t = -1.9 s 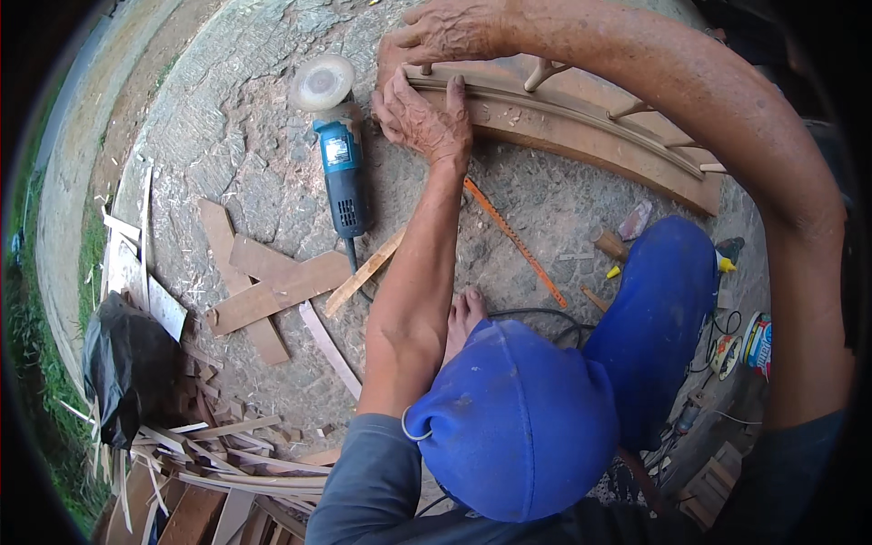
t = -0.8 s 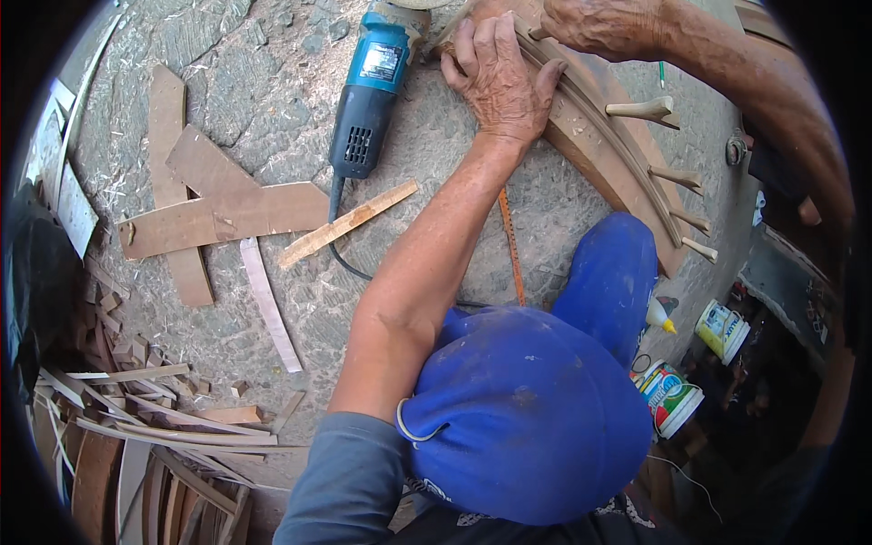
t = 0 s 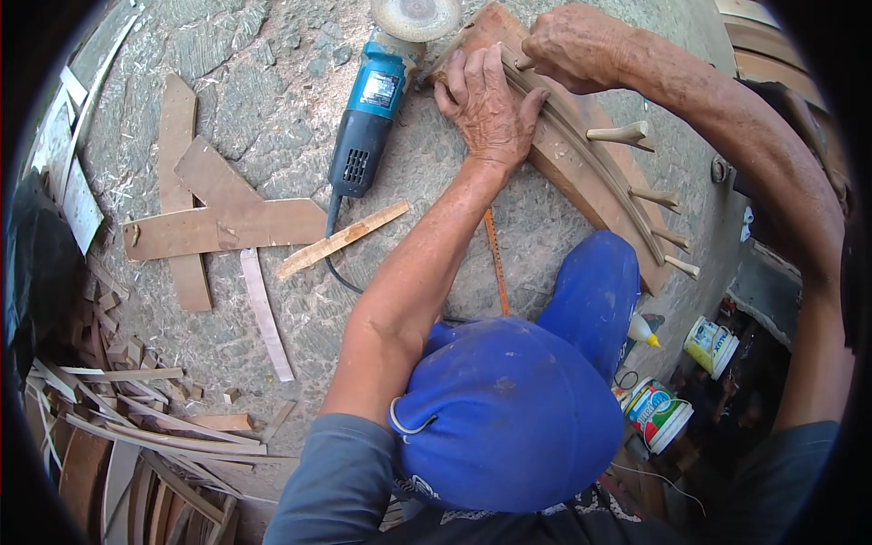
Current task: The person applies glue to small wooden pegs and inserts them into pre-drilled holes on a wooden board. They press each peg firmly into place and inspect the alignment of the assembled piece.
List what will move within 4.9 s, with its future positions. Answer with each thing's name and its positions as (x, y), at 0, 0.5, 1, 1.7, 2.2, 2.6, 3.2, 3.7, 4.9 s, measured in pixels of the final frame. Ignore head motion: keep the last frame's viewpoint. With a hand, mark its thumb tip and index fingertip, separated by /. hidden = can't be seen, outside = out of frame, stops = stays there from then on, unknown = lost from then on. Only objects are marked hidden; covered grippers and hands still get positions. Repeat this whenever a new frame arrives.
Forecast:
left hand: (546, 94)/(494, 47) (537, 94)/(489, 46) (528, 88)/(477, 40) (529, 88)/(479, 40) (527, 87)/(478, 40) (522, 85)/(471, 34) (486, 41)/(471, 13) (547, 18)/(525, 10) (546, 122)/(555, 95)
right hand: (551, 65)/(564, 55) (533, 69)/(542, 48) (554, 64)/(558, 24) (529, 53)/(538, 38) (571, 61)/(580, 5) (643, 165)/(664, 125) (583, 158)/(595, 136) (565, 165)/(587, 138) (628, 128)/(633, 104)

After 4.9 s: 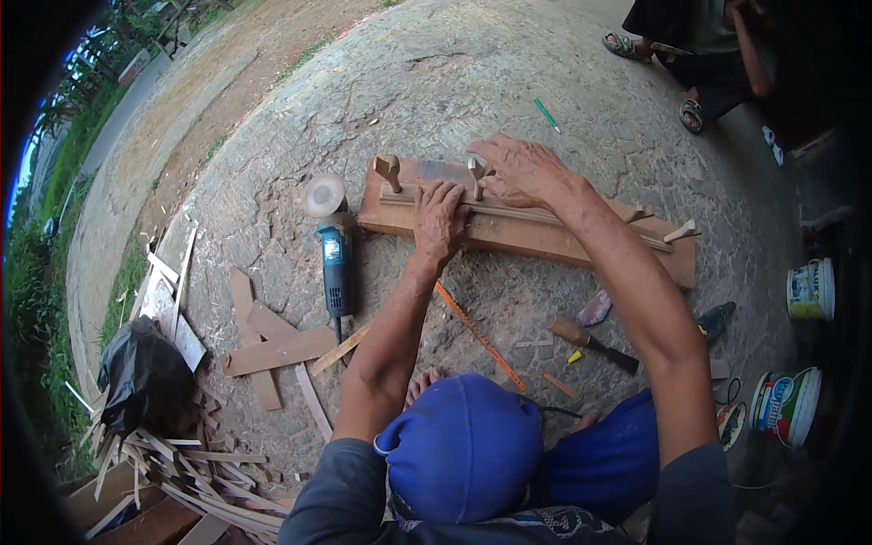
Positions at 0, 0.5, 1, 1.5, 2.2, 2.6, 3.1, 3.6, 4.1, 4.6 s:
left hand: (466, 210)/(460, 187) (469, 208)/(463, 186) (468, 208)/(466, 182) (464, 208)/(472, 178) (469, 208)/(465, 177) (470, 205)/(464, 177) (480, 213)/(472, 191) (481, 219)/(476, 196) stops
right hand: (491, 172)/(486, 152) (478, 182)/(488, 169) (477, 182)/(489, 169) (493, 182)/(478, 147) (503, 174)/(499, 163) (470, 187)/(487, 163) (500, 194)/(506, 187) (507, 202)/(511, 196) (508, 205)/(506, 201) (505, 205)/(506, 201)

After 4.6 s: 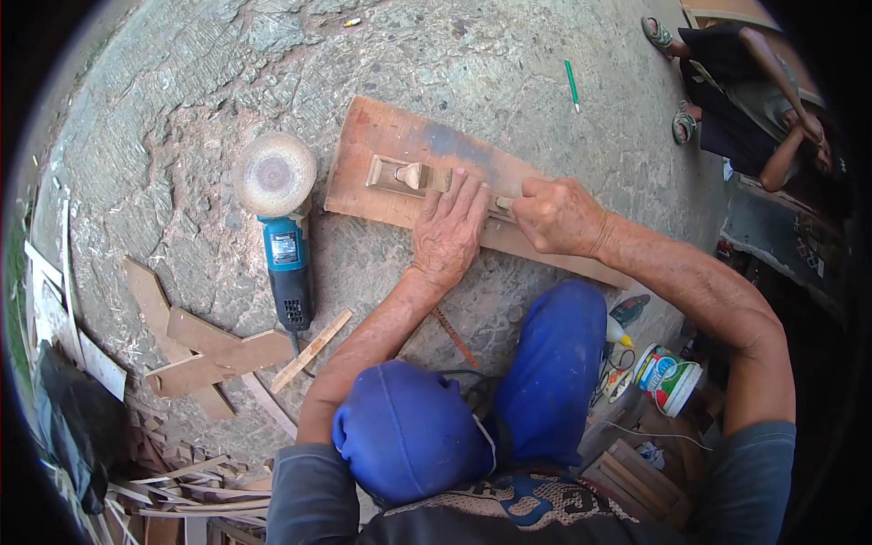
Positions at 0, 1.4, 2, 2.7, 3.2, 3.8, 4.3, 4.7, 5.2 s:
left hand: (481, 215)/(484, 186) (471, 189)/(471, 163) (466, 187)/(467, 162) (464, 204)/(475, 182) (511, 229)/(535, 211) (521, 212)/(532, 189) stops
right hand: (526, 218)/(529, 214) (510, 199)/(521, 163) (525, 199)/(535, 139) (652, 218)/(655, 189) (681, 244)/(683, 222) (685, 251)/(686, 230) (631, 248)/(635, 226) (610, 241)/(614, 233) (608, 237)/(612, 231)

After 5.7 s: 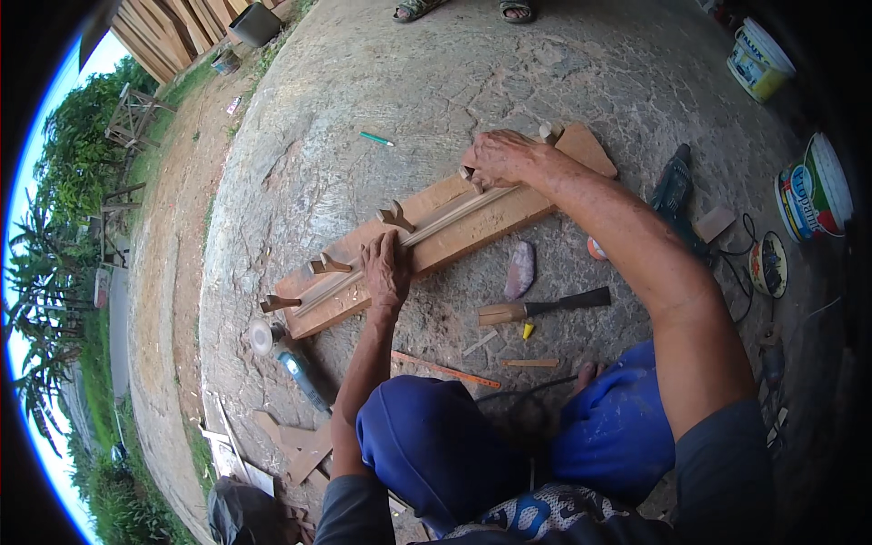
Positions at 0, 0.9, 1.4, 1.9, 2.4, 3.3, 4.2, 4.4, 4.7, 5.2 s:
wooden rail with Y-shaped pegs: (418, 233) (418, 233) (418, 233) (418, 233) (418, 233) (418, 233) (287, 250) (250, 280) (231, 272) (231, 276)
left hand: (408, 249)/(393, 230) (410, 263)/(399, 236) (411, 265)/(398, 238) (409, 267)/(396, 240) (410, 269)/(398, 239) (410, 276)/(399, 255) (264, 258)/(267, 242) (220, 247)/(230, 235) (213, 239)/(221, 237) (211, 250)/(224, 240)
right hand: (480, 181)/(480, 172) (452, 161)/(456, 153) (421, 189)/(419, 186) (410, 195)/(415, 192) (413, 153)/(403, 142) (572, 170)/(561, 156) (489, 262)/(495, 217) (371, 429)/(396, 367) (348, 476)/(363, 412) (393, 502)/(326, 350)

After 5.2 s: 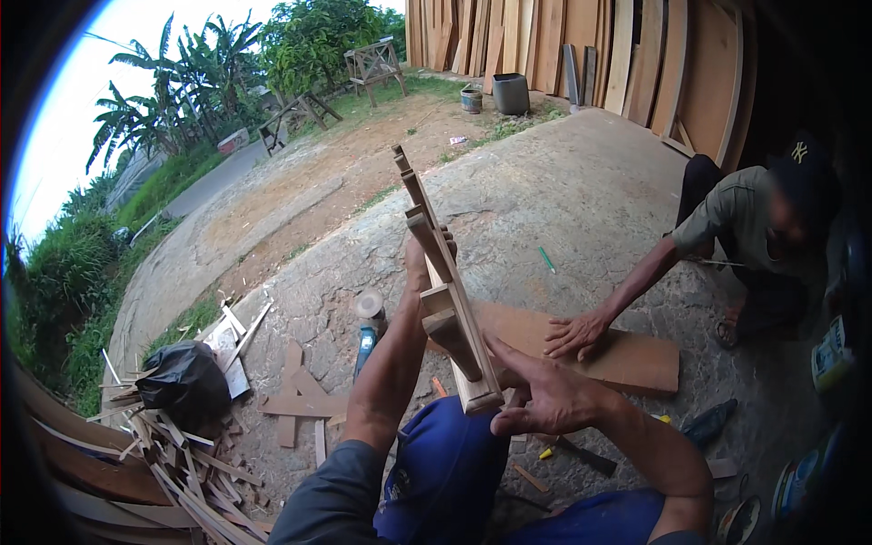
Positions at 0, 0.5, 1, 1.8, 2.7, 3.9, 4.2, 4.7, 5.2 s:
wooden rail with Y-shaped pegs: (439, 252) (489, 261) (506, 286) (501, 290) (501, 293) (502, 293) stops
left hand: (420, 223)/(435, 228) (489, 232)/(506, 239) (505, 250)/(524, 250) (500, 256)/(516, 258) (498, 259)/(515, 264) (502, 258)/(515, 260) stops
right hand: (494, 427)/(488, 339) (533, 200)/(517, 223) (523, 215)/(517, 210) (509, 224)/(506, 221) (508, 225)/(504, 222) (507, 225)/(508, 214) (506, 230)/(512, 209) (517, 230)/(517, 210) (515, 231)/(512, 212)

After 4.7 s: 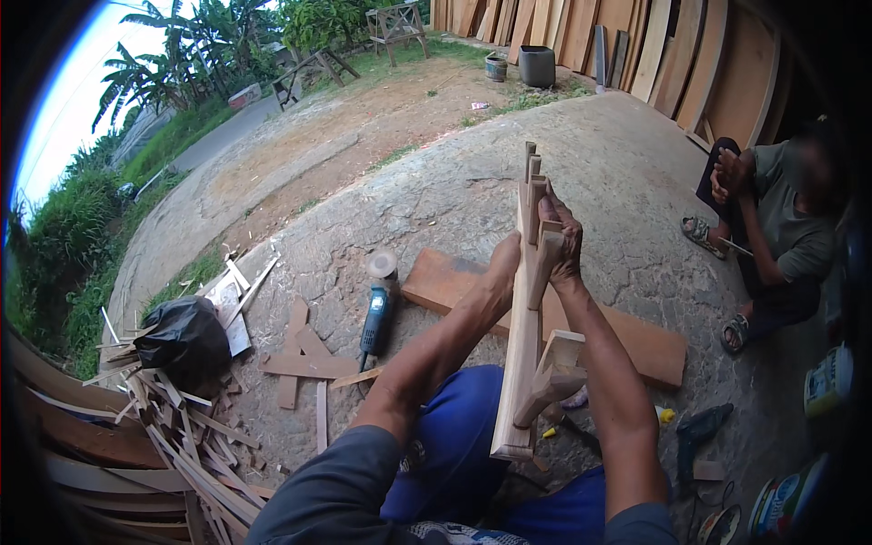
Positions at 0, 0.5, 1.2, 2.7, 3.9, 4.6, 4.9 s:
left hand: (532, 228)/(544, 228) (526, 230)/(541, 231) (519, 230)/(536, 240) (527, 240)/(548, 251) (523, 243)/(543, 249) stops
right hand: (543, 200)/(543, 180) (540, 202)/(538, 182) (554, 203)/(549, 168) (541, 208)/(574, 197) (522, 213)/(550, 196) (519, 215)/(545, 191) (518, 216)/(543, 203)

